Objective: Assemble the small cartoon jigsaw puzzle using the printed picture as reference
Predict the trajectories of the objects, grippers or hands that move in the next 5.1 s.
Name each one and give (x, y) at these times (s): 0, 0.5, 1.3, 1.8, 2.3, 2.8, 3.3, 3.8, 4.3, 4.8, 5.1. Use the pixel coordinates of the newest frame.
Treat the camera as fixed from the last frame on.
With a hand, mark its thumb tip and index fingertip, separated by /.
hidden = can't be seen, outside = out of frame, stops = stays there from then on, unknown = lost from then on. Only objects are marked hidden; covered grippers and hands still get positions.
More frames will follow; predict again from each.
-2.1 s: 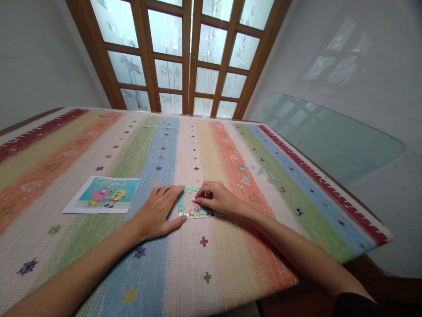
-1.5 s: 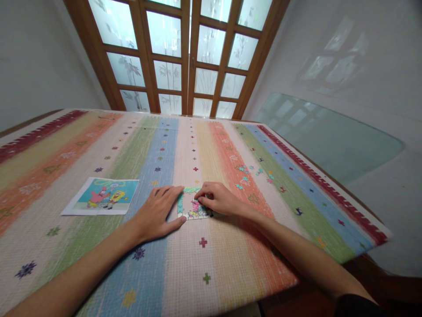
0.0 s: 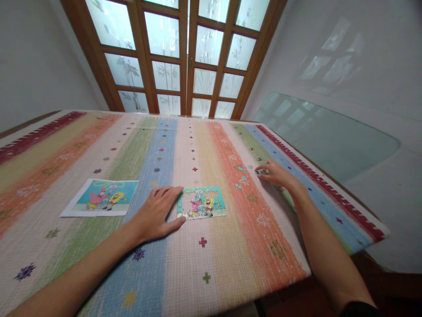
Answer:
turquoise jigsaw piece: (256, 173) (257, 175) (251, 174) (214, 190) (209, 200) (210, 204) (201, 196) (192, 197) stops
right hand: (258, 175)/(255, 172) (257, 175)/(257, 175) (250, 173)/(253, 174) (217, 190)/(214, 192) (214, 203)/(209, 202) (211, 206)/(212, 206) (204, 202)/(201, 199) (193, 195)/(195, 197) (194, 195)/(195, 195) (195, 196)/(193, 196) (203, 194)/(194, 195)

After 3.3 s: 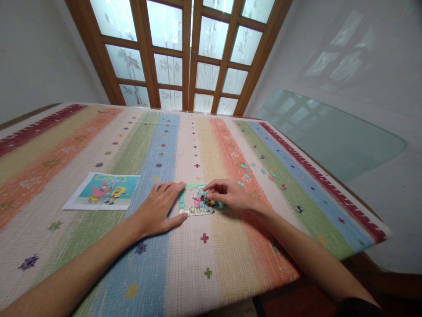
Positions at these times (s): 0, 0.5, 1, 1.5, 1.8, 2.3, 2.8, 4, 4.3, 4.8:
turquoise jigsaw piece: (204, 193) (194, 193) stops
right hand: (206, 199)/(203, 195) (195, 192)/(197, 193) (196, 191)/(196, 191) (197, 193)/(195, 192) (206, 190)/(196, 191) (247, 162)/(241, 162) (267, 169)/(261, 167) (250, 171)/(249, 172) (250, 171)/(249, 170) (250, 173)/(251, 174)

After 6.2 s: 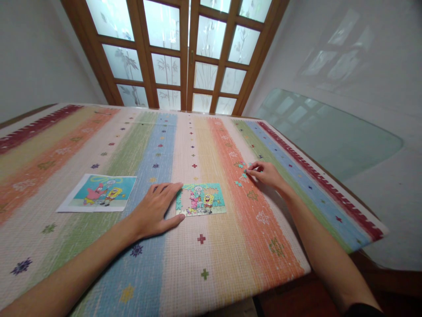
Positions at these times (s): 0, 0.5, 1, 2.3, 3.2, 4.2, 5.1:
turquoise jigsaw piece: (246, 172) (219, 180) (197, 193) (183, 195) hidden hidden hidden
left hand: (182, 214)/(184, 188) (181, 214)/(184, 188) (182, 214)/(184, 189) (182, 213)/(185, 189) (179, 211)/(186, 206) stops
right hand: (246, 171)/(249, 173) (221, 184)/(218, 183) (199, 199)/(195, 196) (186, 196)/(182, 200) (215, 193)/(211, 196) (247, 164)/(243, 163) (240, 165)/(242, 167)

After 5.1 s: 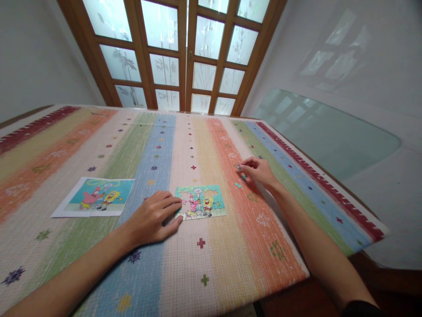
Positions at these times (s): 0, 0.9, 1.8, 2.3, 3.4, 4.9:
turquoise jigsaw piece: (239, 168) (208, 199) (203, 205) (194, 202) (189, 199) (186, 201)
right hand: (239, 167)/(242, 168) (207, 202)/(208, 200) (206, 210)/(202, 206) (195, 205)/(196, 203) (195, 201)/(189, 201) (186, 204)/(187, 202)

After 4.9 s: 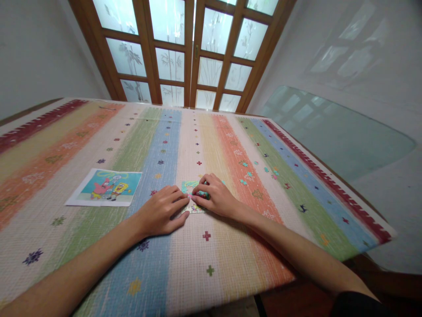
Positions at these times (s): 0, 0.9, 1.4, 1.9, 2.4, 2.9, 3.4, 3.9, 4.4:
left hand: (188, 211)/(192, 205) (189, 213)/(194, 203) (190, 216)/(200, 198) (190, 217)/(202, 199) (190, 217)/(200, 199) (189, 211)/(195, 200) (187, 208)/(195, 202) (185, 205)/(194, 196) (185, 205)/(193, 196)
right hand: (192, 198)/(193, 196) (221, 193)/(217, 192) (220, 198)/(216, 194) (219, 197)/(216, 195) (232, 180)/(229, 179) (259, 166)/(252, 161) (259, 166)/(254, 164) stops

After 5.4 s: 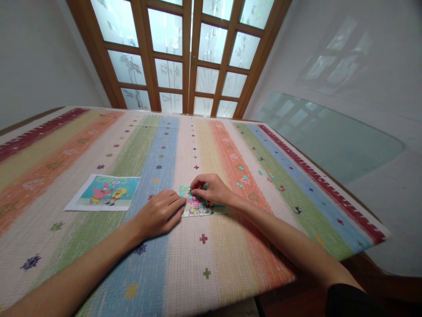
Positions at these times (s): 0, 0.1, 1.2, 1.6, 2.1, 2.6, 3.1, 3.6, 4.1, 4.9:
teal jigsaw piece: (271, 176) (271, 176) (271, 176) (271, 176) (271, 176) (271, 176) (270, 175) (269, 174) (231, 181) (204, 190)
left hand: (184, 209)/(188, 206) (183, 209)/(188, 206) (188, 219)/(196, 194) (189, 220)/(197, 195) (188, 219)/(198, 195) (187, 218)/(196, 191) (187, 217)/(197, 194) (187, 218)/(195, 198) (188, 218)/(195, 201) (187, 216)/(193, 203)
right hand: (192, 192)/(192, 193) (192, 192)/(192, 193) (232, 184)/(230, 188) (221, 205)/(225, 205) (218, 206)/(220, 208) (235, 184)/(234, 189) (273, 177)/(271, 179) (271, 175)/(269, 176) (232, 180)/(229, 181) (209, 190)/(203, 194)

